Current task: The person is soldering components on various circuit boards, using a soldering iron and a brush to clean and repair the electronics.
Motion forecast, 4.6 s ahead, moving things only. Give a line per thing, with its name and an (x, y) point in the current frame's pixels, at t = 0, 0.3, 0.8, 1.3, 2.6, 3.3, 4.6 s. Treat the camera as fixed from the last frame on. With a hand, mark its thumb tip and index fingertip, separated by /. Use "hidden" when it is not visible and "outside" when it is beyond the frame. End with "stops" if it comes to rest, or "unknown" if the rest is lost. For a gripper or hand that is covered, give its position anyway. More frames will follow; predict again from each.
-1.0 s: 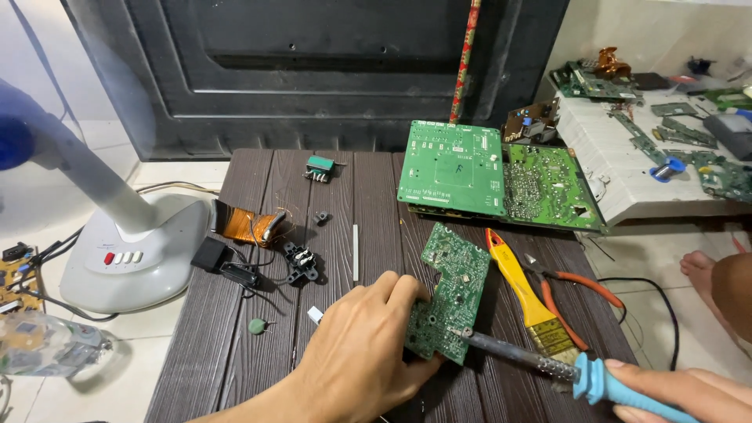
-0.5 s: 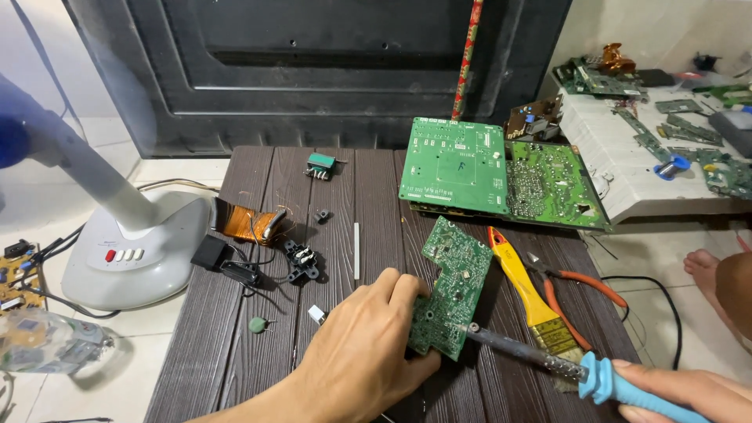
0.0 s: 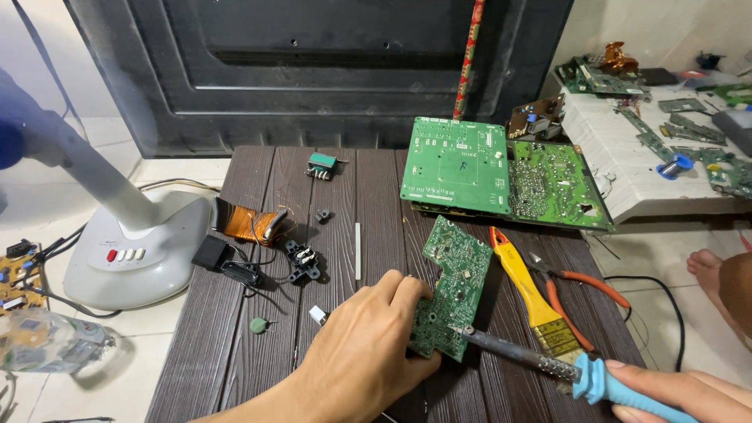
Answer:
right hand: (621, 415)/(608, 373) (624, 417)/(608, 372) (628, 420)/(609, 370) (630, 366)/(640, 410) (629, 415)/(617, 367) (625, 404)/(613, 354) (643, 416)/(617, 364)

